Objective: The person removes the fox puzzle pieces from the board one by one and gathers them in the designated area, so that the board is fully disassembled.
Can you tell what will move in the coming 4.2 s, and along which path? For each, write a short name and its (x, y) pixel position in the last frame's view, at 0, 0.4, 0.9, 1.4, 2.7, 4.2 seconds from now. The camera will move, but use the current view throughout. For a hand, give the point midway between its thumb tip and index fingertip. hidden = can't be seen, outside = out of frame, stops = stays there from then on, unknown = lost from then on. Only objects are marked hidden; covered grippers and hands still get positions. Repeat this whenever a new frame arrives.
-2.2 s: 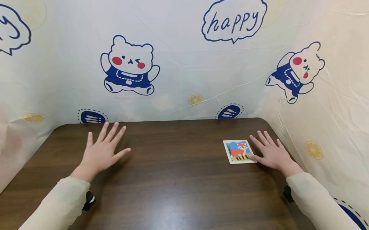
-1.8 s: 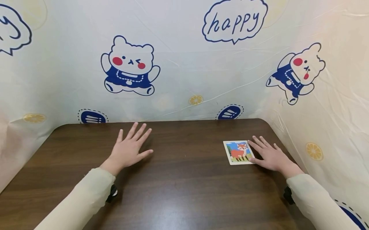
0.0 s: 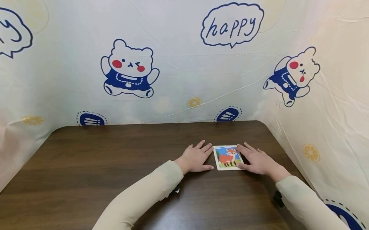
fox puzzle board: (229, 158) (226, 158) (221, 158) (213, 159) (192, 165) (177, 177)

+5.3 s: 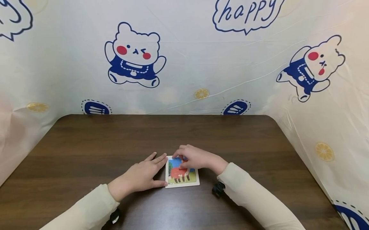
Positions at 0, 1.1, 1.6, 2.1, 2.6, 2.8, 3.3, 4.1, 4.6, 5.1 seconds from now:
sky and green tree puzzle piece: (172, 163) (172, 163) (172, 162) (172, 161) (177, 161) (181, 160) (190, 159) (203, 156) stops
right hand: (169, 164) (166, 165) (165, 164) (165, 161) (170, 158) (173, 157) (183, 155) (196, 152) (198, 150) (201, 147)

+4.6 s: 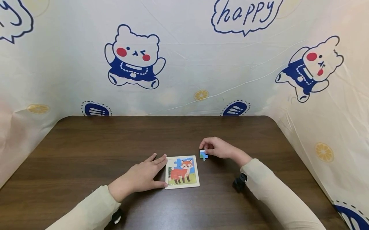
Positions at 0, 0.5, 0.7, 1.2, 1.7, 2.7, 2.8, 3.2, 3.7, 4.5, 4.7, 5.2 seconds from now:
blue sky puzzle piece with fox ear: (180, 163) (180, 163) (180, 163) (180, 163) (180, 163) (180, 164) (180, 164) (179, 163) (180, 162) (184, 160) (187, 159) (193, 158)
right hand: (197, 151) (201, 148) (197, 148) (184, 154) (175, 159) (172, 165) (172, 165) (172, 164) (172, 162) (177, 160) (180, 159) (186, 157)

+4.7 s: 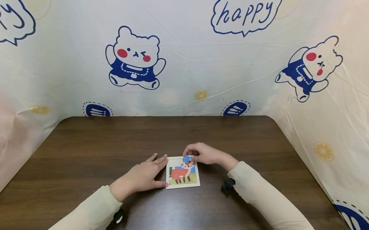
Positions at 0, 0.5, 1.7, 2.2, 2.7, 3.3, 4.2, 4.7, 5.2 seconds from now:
blue sky puzzle piece with fox ear: (187, 159) (193, 157) (211, 155) (215, 154) (215, 154) (215, 155) hidden hidden hidden
right hand: (181, 159) (187, 157) (204, 155) (209, 153) (209, 152) (210, 149) (188, 157) (181, 163) (183, 166)

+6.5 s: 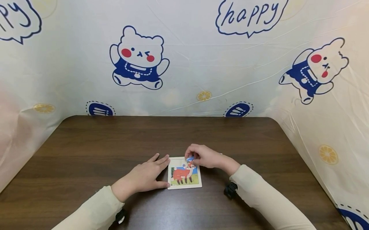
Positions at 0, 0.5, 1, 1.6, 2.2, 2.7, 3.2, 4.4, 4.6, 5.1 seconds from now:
fox head and sky puzzle piece: (191, 162) (190, 161) (194, 161) (202, 158) (212, 154) (222, 154) (231, 154) stops
right hand: (182, 161) (182, 161) (187, 159) (195, 157) (206, 153) (215, 151) (226, 152) (230, 153) (229, 151) (215, 149)

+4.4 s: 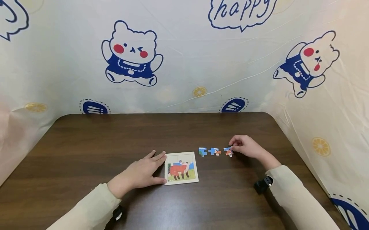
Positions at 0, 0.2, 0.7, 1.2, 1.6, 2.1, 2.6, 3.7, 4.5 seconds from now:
right hand: (226, 148) (225, 147) (211, 144) (192, 145) (179, 153) (172, 162) (169, 166) stops

